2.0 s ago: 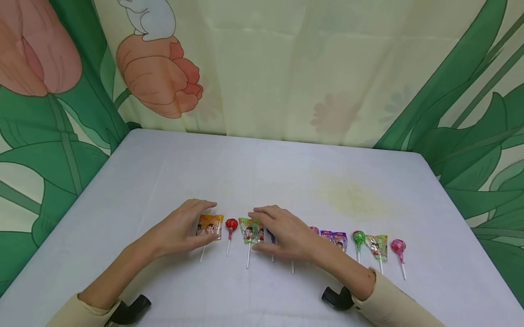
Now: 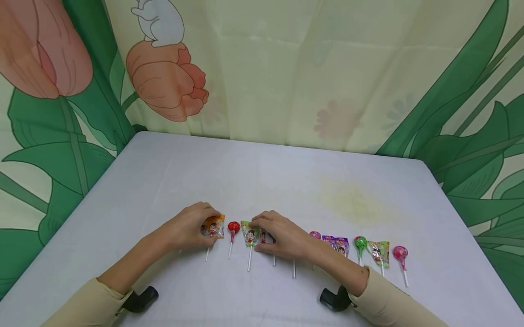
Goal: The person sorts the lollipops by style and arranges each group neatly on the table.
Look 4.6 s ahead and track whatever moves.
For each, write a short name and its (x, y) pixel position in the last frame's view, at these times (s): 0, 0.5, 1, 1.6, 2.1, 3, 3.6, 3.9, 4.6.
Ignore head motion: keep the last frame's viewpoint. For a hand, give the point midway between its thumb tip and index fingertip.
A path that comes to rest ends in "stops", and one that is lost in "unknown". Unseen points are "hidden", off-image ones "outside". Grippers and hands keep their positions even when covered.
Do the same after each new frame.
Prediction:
orange flat-wrapped lollipop: (213, 228) (216, 229) (214, 218) (211, 189) (214, 178) (214, 173) stops
left hand: (220, 230) (222, 230) (221, 219) (216, 190) (219, 178) (219, 171) (219, 172) (216, 174) (215, 176)

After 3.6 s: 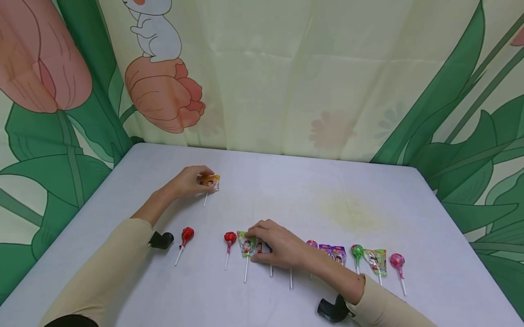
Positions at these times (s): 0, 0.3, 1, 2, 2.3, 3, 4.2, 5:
green flat-wrapped lollipop: (249, 244) (249, 245) (248, 245) (249, 242) (251, 237) (249, 211) (235, 182) (232, 184)
right hand: (250, 249) (249, 250) (249, 250) (251, 242) (253, 238) (249, 211) (235, 182) (232, 186)

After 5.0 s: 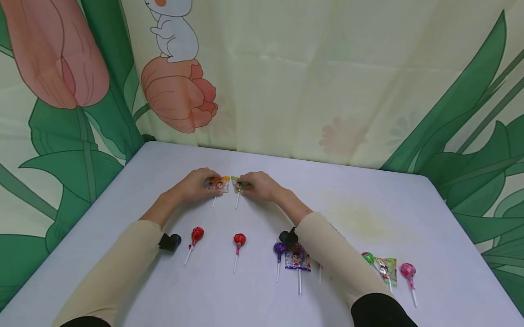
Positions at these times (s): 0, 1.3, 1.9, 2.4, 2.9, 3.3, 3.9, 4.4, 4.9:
right hand: (241, 188) (250, 187) (248, 201) (260, 210) (271, 221) (279, 226) (289, 232) (296, 242) (299, 255)

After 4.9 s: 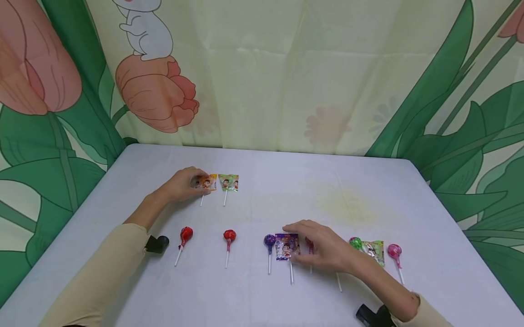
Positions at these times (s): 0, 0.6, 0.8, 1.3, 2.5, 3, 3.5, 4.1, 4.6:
purple flat-wrapped lollipop: (287, 247) (288, 247) (288, 247) (288, 244) (279, 211) (271, 197) (262, 190) (256, 186) (255, 183)
pink round lollipop: (309, 243) (309, 243) (309, 243) (309, 243) (309, 243) (309, 243) (309, 243) (304, 239) (302, 235)
right hand: (289, 245) (290, 249) (290, 249) (291, 246) (283, 213) (275, 199) (266, 193) (259, 187) (257, 184)

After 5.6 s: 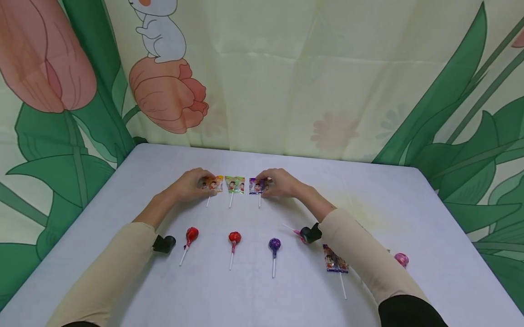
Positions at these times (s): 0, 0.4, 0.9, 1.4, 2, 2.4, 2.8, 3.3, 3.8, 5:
right hand: (261, 189) (263, 187) (272, 191) (278, 198) (284, 208) (289, 214) (294, 219) (300, 225) (310, 233) (335, 251)

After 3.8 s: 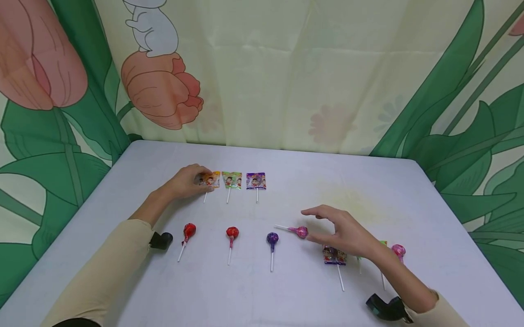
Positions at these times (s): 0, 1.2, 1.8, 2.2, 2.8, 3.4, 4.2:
purple flat-wrapped lollipop: (334, 253) (334, 253) (335, 252) (334, 252) (331, 250) (328, 239) (317, 220)
right hand: (308, 226) (333, 243) (335, 253) (335, 254) (335, 255) (333, 242) (322, 222)

